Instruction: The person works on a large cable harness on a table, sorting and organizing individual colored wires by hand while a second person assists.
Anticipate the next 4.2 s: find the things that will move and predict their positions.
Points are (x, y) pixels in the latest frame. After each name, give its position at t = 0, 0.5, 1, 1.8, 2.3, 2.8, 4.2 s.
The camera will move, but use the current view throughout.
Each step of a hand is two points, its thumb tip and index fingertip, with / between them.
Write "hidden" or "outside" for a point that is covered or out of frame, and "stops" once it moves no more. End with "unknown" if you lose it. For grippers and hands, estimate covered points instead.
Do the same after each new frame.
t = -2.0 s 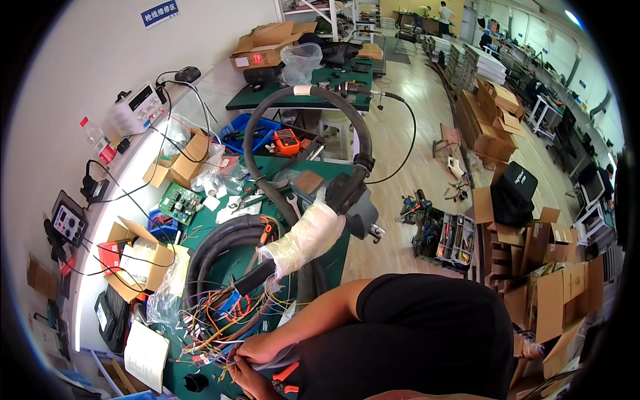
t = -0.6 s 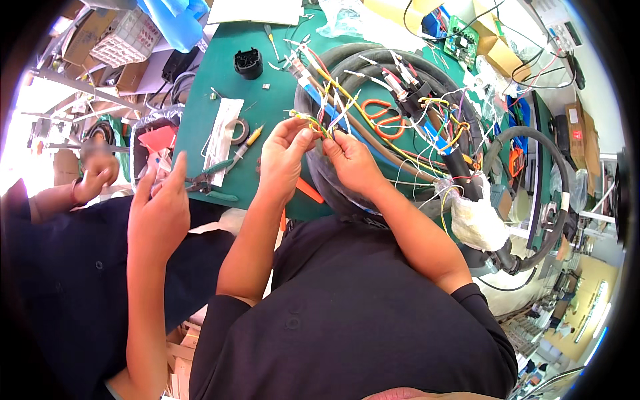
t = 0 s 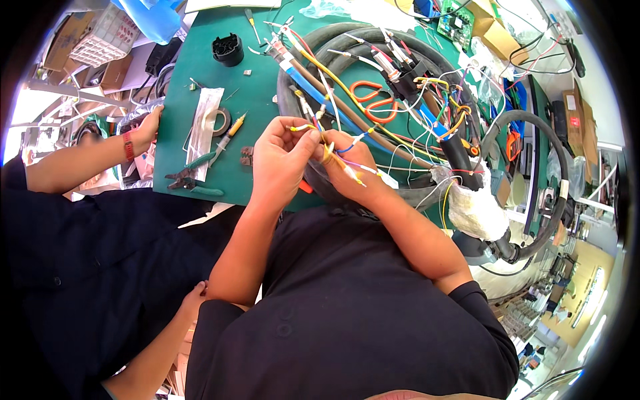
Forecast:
bunch of thin colored wires: (328, 146) (332, 140) (331, 135) (330, 140) (332, 146) (343, 143) (336, 148)
left hand: (315, 130)/(309, 125) (318, 132)/(320, 126) (317, 130)/(316, 128) (306, 126)/(312, 127) (311, 125)/(312, 131) (227, 123)/(233, 122) (311, 117)/(318, 118)
right hand: (313, 147)/(314, 144) (321, 141)/(315, 153) (325, 138)/(316, 149) (319, 146)/(309, 150) (315, 151)/(317, 148) (334, 132)/(327, 133) (317, 140)/(323, 149)

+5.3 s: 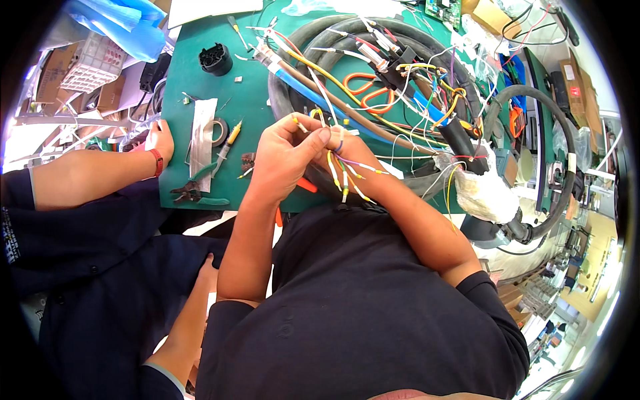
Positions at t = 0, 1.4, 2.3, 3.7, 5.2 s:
bunch of thin colored wires: (330, 149) (330, 147) (328, 146) (313, 142) (322, 112)
left hand: (327, 131)/(324, 133) (328, 127)/(322, 128) (311, 119)/(305, 119) (287, 103)/(287, 104) (245, 103)/(246, 103)
right hand: (309, 151)/(305, 147) (312, 153)/(314, 141) (308, 148)/(317, 146) (314, 148)/(305, 120) (322, 113)/(322, 111)

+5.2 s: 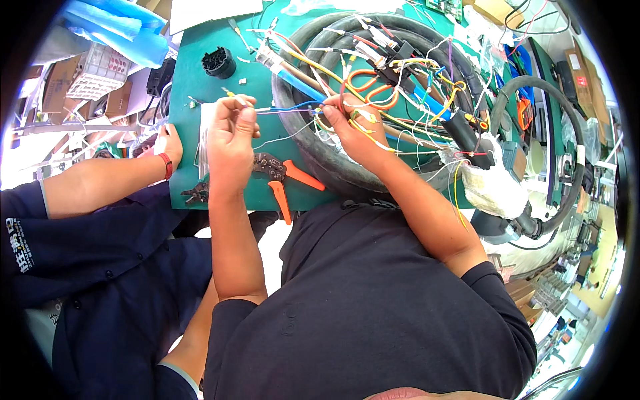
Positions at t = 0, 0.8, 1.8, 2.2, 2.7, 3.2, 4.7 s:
bunch of thin colored wires: (325, 111) (320, 113) (322, 110) (322, 111) (329, 113) (335, 120) (298, 98)
left hand: (248, 106)/(249, 106) (283, 99)/(286, 95) (296, 107)/(293, 90) (305, 110)/(294, 83) (261, 127)/(276, 135) (296, 145)/(290, 143) (289, 114)/(316, 106)
right hand: (325, 112)/(326, 110) (316, 131)/(312, 120) (318, 117)/(311, 102) (308, 123)/(301, 115) (328, 109)/(328, 106) (332, 114)/(332, 115) (286, 104)/(299, 112)

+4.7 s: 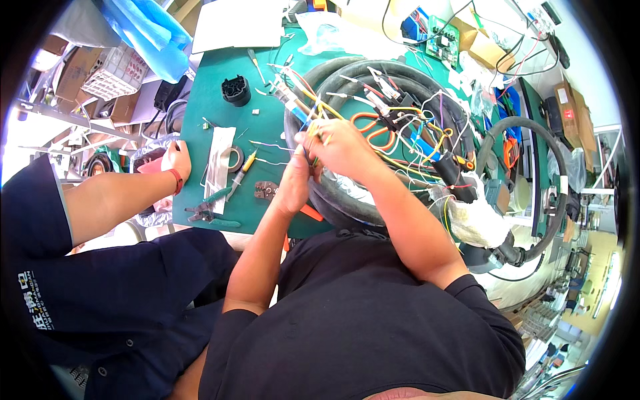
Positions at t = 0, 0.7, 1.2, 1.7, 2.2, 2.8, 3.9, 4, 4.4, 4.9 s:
bunch of thin colored wires: (311, 135) (313, 143) (325, 136) (316, 142) (317, 141) (320, 146) (316, 144) (317, 143) (319, 144) (321, 153)
left hand: (302, 148)/(325, 144) (308, 148)/(322, 158) (333, 157)/(332, 151) (311, 149)/(322, 159) (310, 149)/(321, 161) (315, 154)/(323, 155) (312, 151)/(320, 160) (311, 152)/(318, 164) (314, 152)/(325, 164) (312, 152)/(323, 165)
right hand: (301, 139)/(310, 148) (319, 146)/(320, 134) (317, 150)/(318, 144) (327, 146)/(325, 139) (329, 141)/(325, 135) (336, 145)/(333, 144) (330, 145)/(326, 136) (326, 146)/(324, 135) (323, 150)/(318, 141) (325, 143)/(319, 142)

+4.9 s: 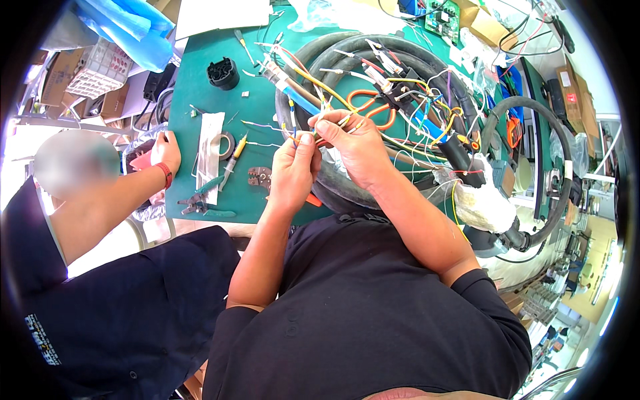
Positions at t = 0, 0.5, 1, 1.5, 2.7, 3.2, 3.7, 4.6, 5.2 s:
bunch of thin colored wires: (316, 134) (314, 131) (314, 133) (313, 132) (318, 131) (317, 133) (315, 134) (320, 146) (333, 150)
left hand: (306, 134)/(319, 147) (311, 133)/(313, 132) (313, 135)/(311, 134) (309, 132)/(308, 134) (320, 131)/(320, 132) (312, 132)/(321, 136) (310, 132)/(321, 137) (263, 117)/(269, 115) (314, 174)/(314, 168)
right hand: (320, 124)/(313, 122) (324, 126)/(316, 122) (324, 126)/(318, 124) (325, 127)/(317, 125) (323, 120)/(320, 122) (320, 126)/(312, 127) (319, 126)/(312, 128) (356, 130)/(339, 147) (349, 125)/(335, 142)

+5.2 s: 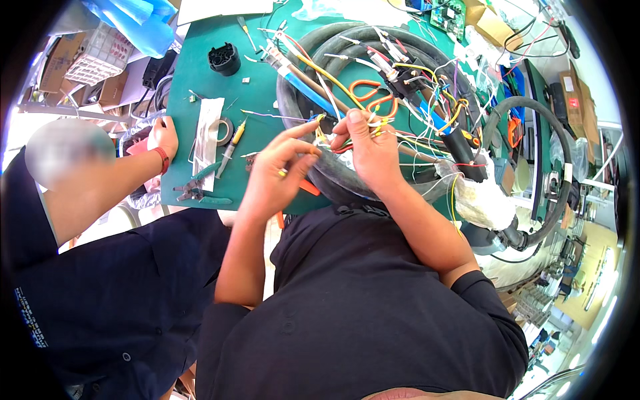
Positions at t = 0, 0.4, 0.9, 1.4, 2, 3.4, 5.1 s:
bunch of thin colored wires: (335, 136) (324, 145) (312, 140) (310, 141) (306, 141) (299, 150) (282, 114)
left hand: (314, 160)/(315, 154) (328, 175)/(329, 167) (316, 171)/(317, 169) (315, 172)/(315, 169) (304, 169)/(303, 168) (293, 170)/(298, 177) (293, 136)/(297, 141)
right hand: (353, 111)/(337, 129) (331, 143)/(325, 157) (329, 117)/(325, 111) (321, 120)/(321, 118) (330, 124)/(327, 120) (301, 113)/(296, 102) (307, 138)/(288, 117)

